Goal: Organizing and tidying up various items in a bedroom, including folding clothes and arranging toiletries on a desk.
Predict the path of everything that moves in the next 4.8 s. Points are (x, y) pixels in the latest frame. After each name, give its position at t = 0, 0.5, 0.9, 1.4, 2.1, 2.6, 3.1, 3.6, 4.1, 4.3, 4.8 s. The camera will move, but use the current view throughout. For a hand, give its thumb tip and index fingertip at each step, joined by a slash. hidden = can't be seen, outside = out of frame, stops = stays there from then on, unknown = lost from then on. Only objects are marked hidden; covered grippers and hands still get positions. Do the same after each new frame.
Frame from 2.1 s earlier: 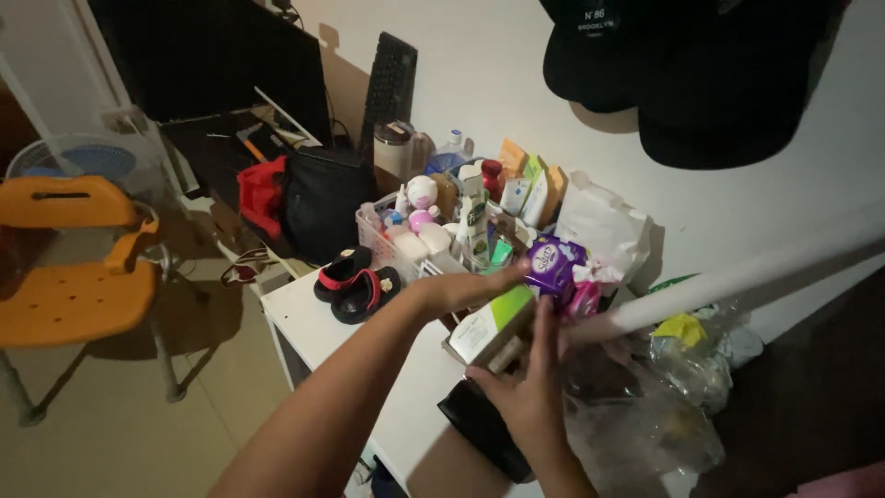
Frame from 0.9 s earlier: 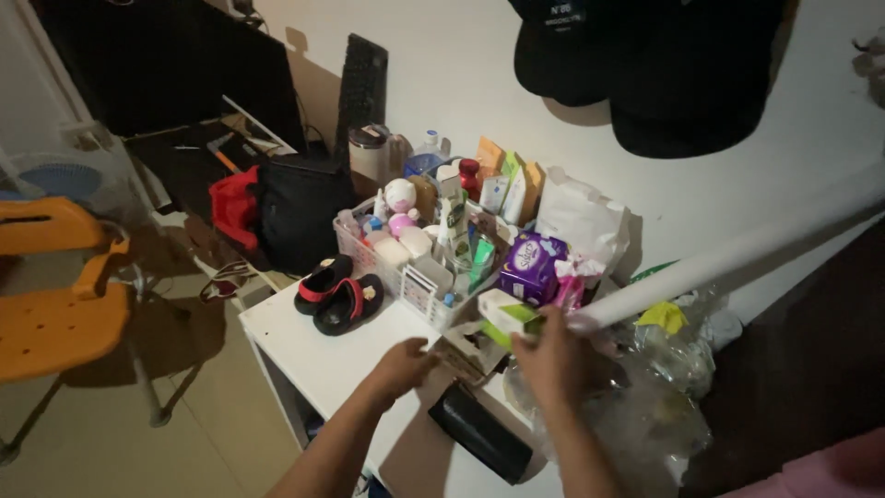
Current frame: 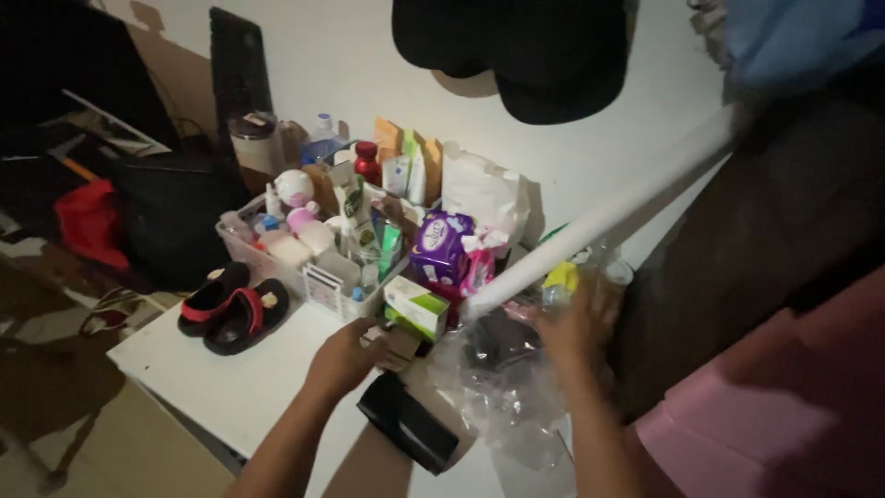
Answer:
plastic bag with green and yellow print: (570, 282) (625, 269) (599, 306) (550, 296) (531, 320) (485, 288) (495, 164) (508, 160) stops
clear plastic bag with dark contents: (501, 380) (501, 380) (501, 380) (501, 380) (501, 380) (501, 380) (501, 380) (501, 380) (559, 378) (562, 381) (566, 382)
black comb: hidden hidden hidden hidden hidden hidden hidden (604, 418) outside outside outside
left hand: (384, 346)/(373, 323) (484, 317)/(478, 290) (547, 277)/(548, 281) (511, 254)/(514, 264) (546, 328)/(522, 240) (484, 236)/(457, 203) (414, 254)/(401, 250) (423, 242)/(429, 240) (543, 488)/(578, 398) outside/(577, 426) (543, 466)/(555, 427)
right hand: (533, 302)/(567, 271) (635, 301)/(636, 302) (616, 329)/(601, 315) (591, 370)/(661, 356) (532, 321)/(539, 300) (474, 309)/(469, 254) (493, 161)/(491, 151) (543, 123)/(551, 109) outside/(579, 468) outside outside

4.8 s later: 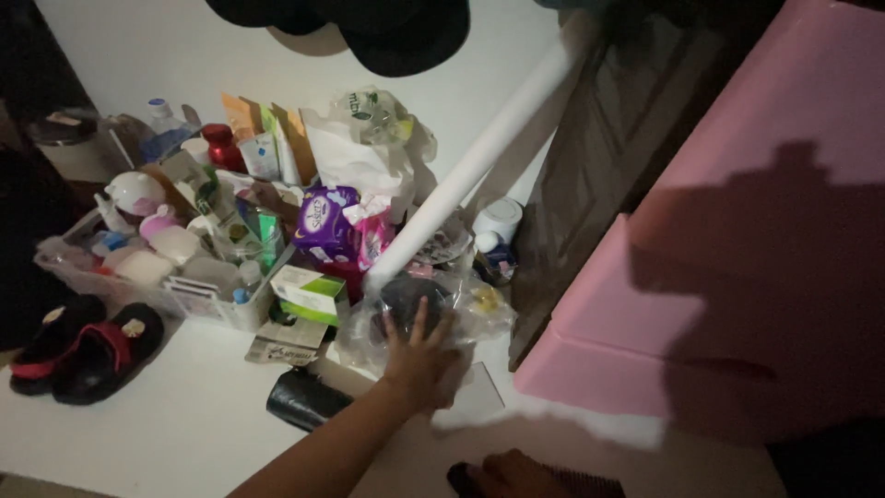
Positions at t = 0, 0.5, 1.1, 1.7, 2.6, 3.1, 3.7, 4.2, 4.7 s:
clear plastic bag with dark contents: (426, 315) (331, 319) stops
black comb: (553, 483) (481, 348) (337, 82) (195, 141) (204, 178) stops
white paper sheet: (474, 394) (480, 382) (415, 269) (138, 280) (225, 266) (230, 279) (273, 218) (263, 225) (263, 222)
left hand: (452, 398)/(459, 361) (492, 393)/(508, 367) (357, 296)/(355, 290) (87, 328)/(78, 333) (194, 316)/(179, 300) (222, 318)/(207, 298) (274, 256)/(266, 238) (273, 270)/(273, 261) (288, 250)/(287, 234)
right hand: (473, 477)/(494, 491) (486, 431)/(467, 401) (289, 124)/(241, 108) (214, 224)/(189, 218) (265, 214)/(246, 212) (257, 210)/(238, 207) (288, 200)/(267, 195) (262, 198)/(246, 196) (276, 200)/(252, 197)

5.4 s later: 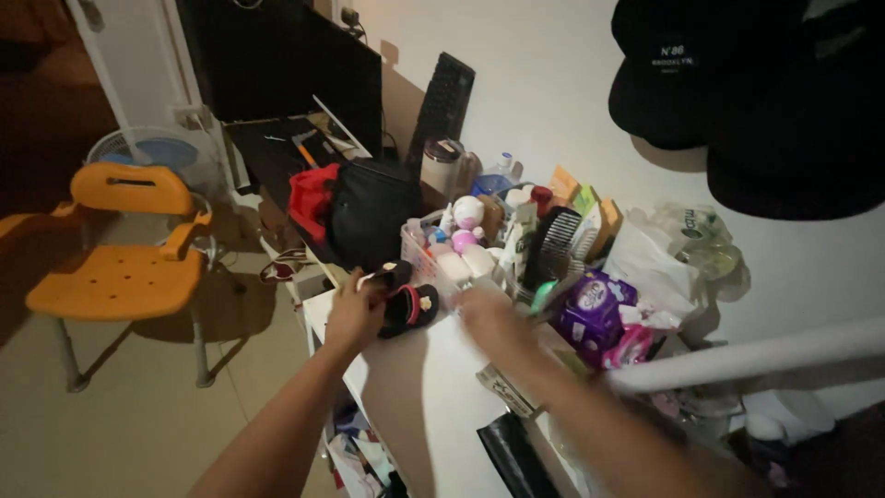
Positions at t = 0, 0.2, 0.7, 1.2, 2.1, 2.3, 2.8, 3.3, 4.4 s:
small black sandal with red strap: (383, 281) (380, 287) (369, 308) (373, 325) (385, 313) (395, 312) (383, 295) (398, 275) (398, 275)
small black sandal with red strap: (409, 308) (408, 315) (414, 331) (431, 328) (424, 335) (417, 334) (420, 314) stops
left hand: (379, 301)/(377, 279) (372, 315)/(367, 306) (362, 309)/(332, 291) (355, 308)/(361, 299) (379, 312)/(373, 301) (385, 313)/(379, 310) (366, 298)/(363, 279) (192, 276)/(243, 255) (134, 147)/(174, 152)
right hand: (469, 319)/(454, 299) (380, 344)/(383, 326) (416, 335)/(434, 324) (432, 330)/(446, 306) (426, 327)/(454, 320) (430, 323)/(449, 327) (430, 341)/(451, 324) (385, 280)/(384, 260) (331, 224)/(346, 221)

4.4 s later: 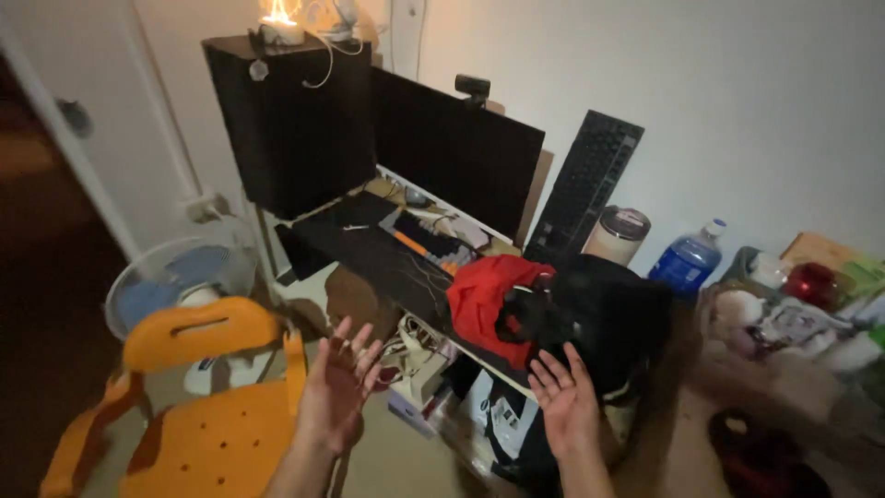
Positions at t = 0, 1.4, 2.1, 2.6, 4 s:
black bag: (604, 325) (604, 325) (604, 303) (667, 364) (578, 432)
red cloth bag: (491, 304) (531, 302) (514, 263) (519, 295) (502, 255)
left hand: (324, 332)/(350, 315) (541, 308)/(546, 314) (523, 263)/(526, 256) (520, 343)/(538, 311) (581, 384)/(636, 328)
right hand: (578, 356)/(567, 339) outside (559, 333)/(582, 342) (639, 416)/(665, 434) outside

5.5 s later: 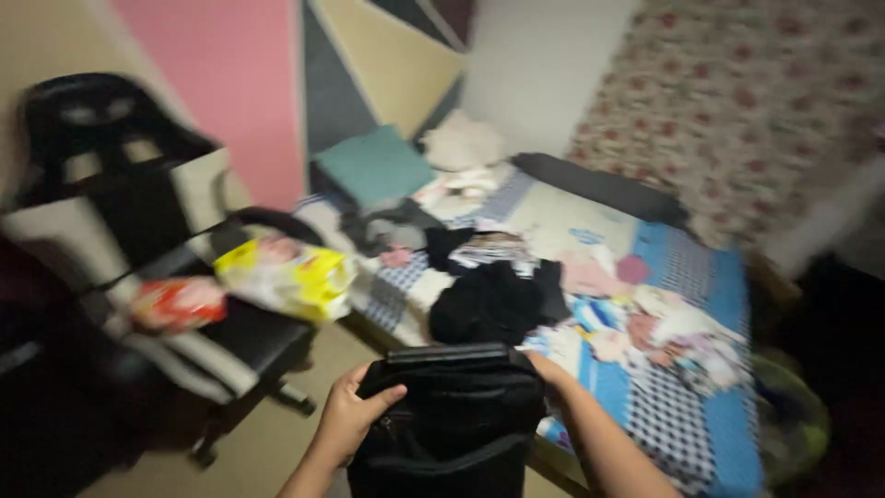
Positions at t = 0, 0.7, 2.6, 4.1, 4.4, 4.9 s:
black bag: (445, 422) (710, 408) outside outside outside outside
left hand: (404, 391)/(403, 373) (672, 366)/(675, 356) unknown
right hand: (510, 350)/(498, 351) (751, 471)/(776, 441) outside outside outside outside

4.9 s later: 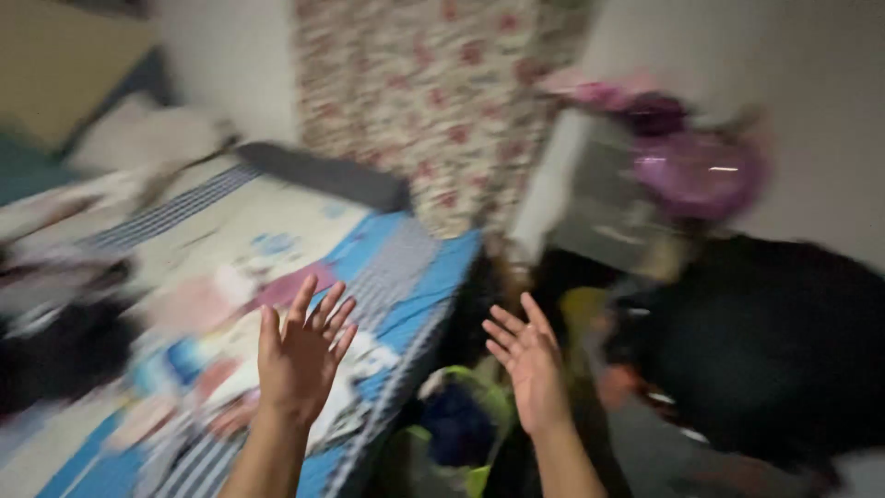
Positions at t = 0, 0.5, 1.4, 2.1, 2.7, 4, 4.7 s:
left hand: (269, 302)/(319, 275) outside unknown
right hand: (534, 321)/(526, 292) (256, 312)/(249, 294) outside outside outside outside outside

